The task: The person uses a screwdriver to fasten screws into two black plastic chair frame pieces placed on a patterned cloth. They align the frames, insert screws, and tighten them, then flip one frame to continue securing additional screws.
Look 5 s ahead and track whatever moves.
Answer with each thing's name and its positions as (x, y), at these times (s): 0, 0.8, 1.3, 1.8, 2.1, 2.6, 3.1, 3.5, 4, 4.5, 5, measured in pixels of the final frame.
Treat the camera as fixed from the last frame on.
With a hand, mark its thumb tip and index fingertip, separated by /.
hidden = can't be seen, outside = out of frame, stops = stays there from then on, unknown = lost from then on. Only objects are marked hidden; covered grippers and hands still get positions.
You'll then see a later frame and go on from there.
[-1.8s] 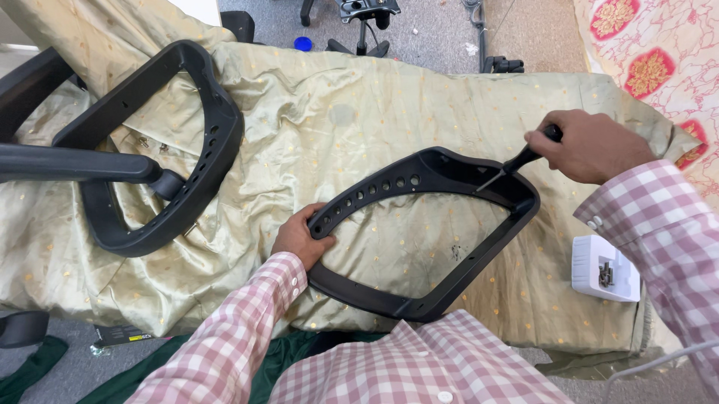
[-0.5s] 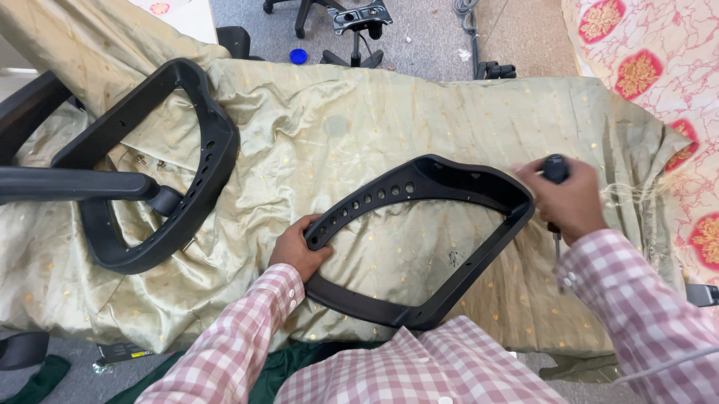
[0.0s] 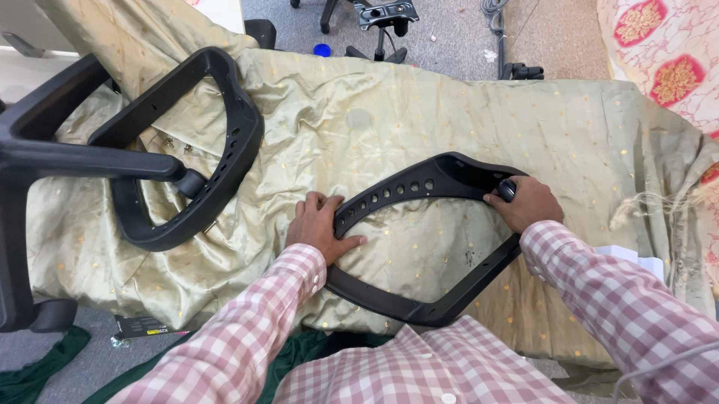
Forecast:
black-handled screwdriver: (507, 191) (473, 247) (435, 248) (434, 250) stops
left hand: (361, 241)/(341, 200) (410, 206)/(422, 193) (413, 209)/(423, 193) (416, 208)/(421, 192) (418, 206)/(418, 195) (421, 206)/(421, 200) (418, 208)/(415, 201) (416, 209)/(415, 201) (417, 211)/(415, 200) (417, 209)/(414, 200) (416, 208)/(409, 203)
right hand: (486, 200)/(500, 196) (443, 210)/(442, 211) (429, 205)/(427, 207) (430, 205)/(431, 209) (428, 206)/(428, 211) (431, 208)/(430, 208) (429, 212)/(429, 216) (429, 211)/(429, 214) (429, 210)/(428, 213) stops

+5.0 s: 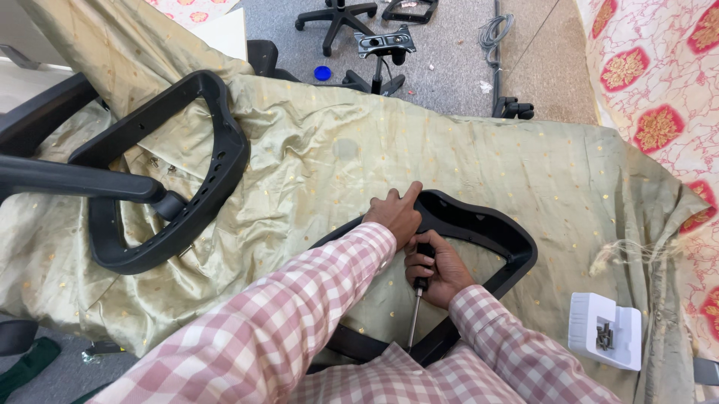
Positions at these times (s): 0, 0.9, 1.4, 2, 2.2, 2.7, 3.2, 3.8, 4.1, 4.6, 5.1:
black-handled screwdriver: (420, 285) (422, 280) (422, 282) (438, 296) (436, 301) (451, 294) (468, 240) (505, 337) (519, 306) (602, 280) (580, 264)
black plastic armrest frame: (429, 219) (434, 216) (438, 216) (426, 218) (426, 218) (426, 218) (431, 222) (444, 214) (463, 183) (574, 163) (651, 196)
curved grey trim strip: hidden hidden hidden hidden hidden hidden hidden hidden hidden (504, 214) outside
left hand: (406, 236)/(399, 230) (410, 240)/(403, 228) (409, 244)/(410, 231) (420, 248)/(416, 244) (418, 252)/(413, 247) (412, 323)/(394, 284) (383, 365)/(383, 319) (389, 331)/(401, 309) (414, 300)/(431, 286) (478, 284)/(493, 261) (570, 160)/(562, 196)
right hand: (416, 235)/(418, 240) (421, 233)/(423, 239) (419, 235)/(419, 243) (428, 243)/(424, 249) (425, 246)/(419, 250) (420, 249)/(420, 250) (448, 240)/(456, 227) (505, 268)/(491, 282) (530, 242)/(515, 247) (628, 199)/(622, 221) (527, 260)/(523, 256)

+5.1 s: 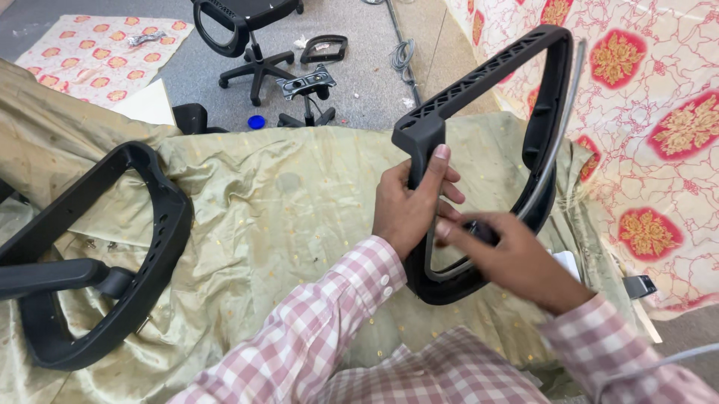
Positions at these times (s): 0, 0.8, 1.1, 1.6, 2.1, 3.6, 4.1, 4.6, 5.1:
black-handled screwdriver: (481, 232) (460, 261) (430, 268) (484, 273) (520, 298) (414, 288) (402, 305) stops
black plastic armrest frame: (494, 163) (441, 213) (441, 219) (431, 218) (462, 204) (489, 174) stops
black plastic armrest frame: (167, 209) (167, 209) (167, 209) (167, 209) (167, 209) (167, 209) (156, 203) (160, 200) (185, 221)
curved grey trim strip: (550, 168) (509, 229) (441, 220) (441, 236) (482, 223) (505, 182) stops
left hand: (443, 149)/(452, 181) (362, 202)/(394, 215) (318, 224)/(382, 238) (385, 252)/(384, 251) (419, 222)/(418, 225) (278, 252)/(276, 244) (161, 294)/(113, 292) (161, 299)/(129, 293) (174, 337)/(148, 326)
right hand: (439, 240)/(440, 238) (430, 273)/(440, 260) (410, 282)/(416, 263) (451, 268)/(485, 262) (498, 256)/(503, 259) (396, 296)/(400, 290) (383, 316)/(399, 314) stops

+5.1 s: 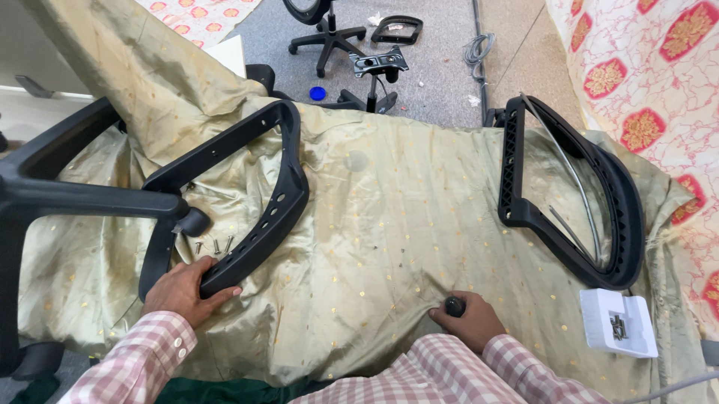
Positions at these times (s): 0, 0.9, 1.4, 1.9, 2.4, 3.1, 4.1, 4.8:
black-handled screwdriver: (454, 306) (351, 253) (363, 248) (349, 233) (397, 220) (539, 301) (520, 283) (494, 208)
black plastic armrest frame: (288, 187) (301, 197) (305, 207) (295, 215) (346, 197) (505, 234) (479, 237) (476, 255)
black five-legged chair base: (13, 196) (3, 207) (4, 215) outside outside (14, 199) (54, 213) (54, 213)
left hand: (240, 292)/(216, 276) (211, 216)/(224, 230) (186, 196)/(237, 237) (164, 215)/(221, 251) (146, 212)/(216, 249) (172, 198)/(200, 221) (349, 273)/(323, 233) (422, 319)/(401, 297)
right hand: (433, 314)/(446, 319) (318, 213)/(331, 197) (319, 215)/(339, 222) (318, 214)/(326, 226) (370, 196)/(381, 213) (528, 250)/(538, 265) (493, 244)/(506, 238) (498, 193)/(508, 171)

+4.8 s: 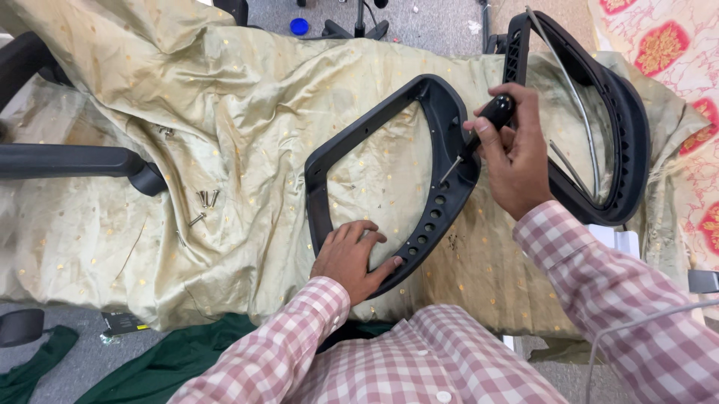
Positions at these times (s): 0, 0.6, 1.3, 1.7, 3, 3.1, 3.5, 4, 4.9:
black-handled screwdriver: (475, 139) (472, 148) (476, 151) (484, 162) (473, 152) (471, 153) (465, 153) (459, 141) (454, 137)
black plastic armrest frame: (446, 189) (449, 174) (446, 174) (446, 176) (445, 173) (443, 172) (444, 173) (444, 171) (447, 176)
left hand: (399, 260)/(380, 240) (397, 258)/(381, 244) (395, 257)/(381, 245) (395, 254)/(383, 239) (369, 259)/(362, 248) (368, 258)/(362, 248) (366, 257)/(361, 251) (363, 256)/(361, 252) (362, 263)/(360, 257)
right hand: (480, 121)/(493, 95) (477, 134)/(491, 109) (478, 136)/(498, 114) (498, 132)/(519, 126) (478, 138)/(493, 109) (475, 139)/(489, 110) (466, 140)/(484, 113) (455, 120)/(472, 105) (447, 121)/(462, 108)

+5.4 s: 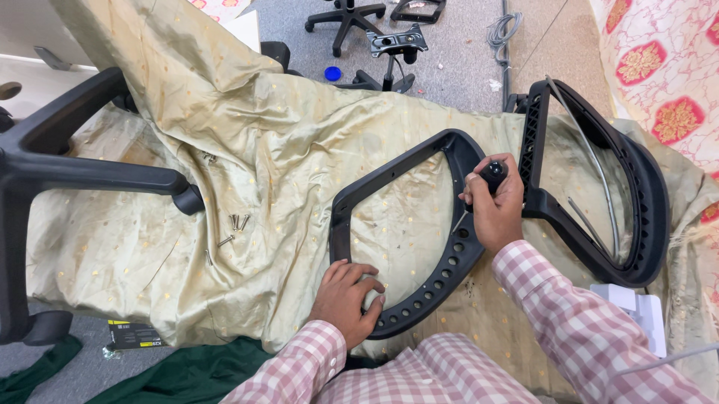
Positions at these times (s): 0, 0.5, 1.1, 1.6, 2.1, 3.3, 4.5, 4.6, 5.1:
black-handled screwdriver: (480, 191) (474, 194) (467, 198) (462, 195) (466, 203) (467, 203) (471, 197) (469, 199) (467, 205)
right hand: (471, 175)/(479, 172) (491, 156)/(475, 173) (479, 154)/(464, 188) (475, 140)/(476, 159) (489, 145)/(481, 172) (472, 144)/(489, 169) (489, 143)/(471, 161) (483, 144)/(469, 174) (467, 151)/(480, 171)

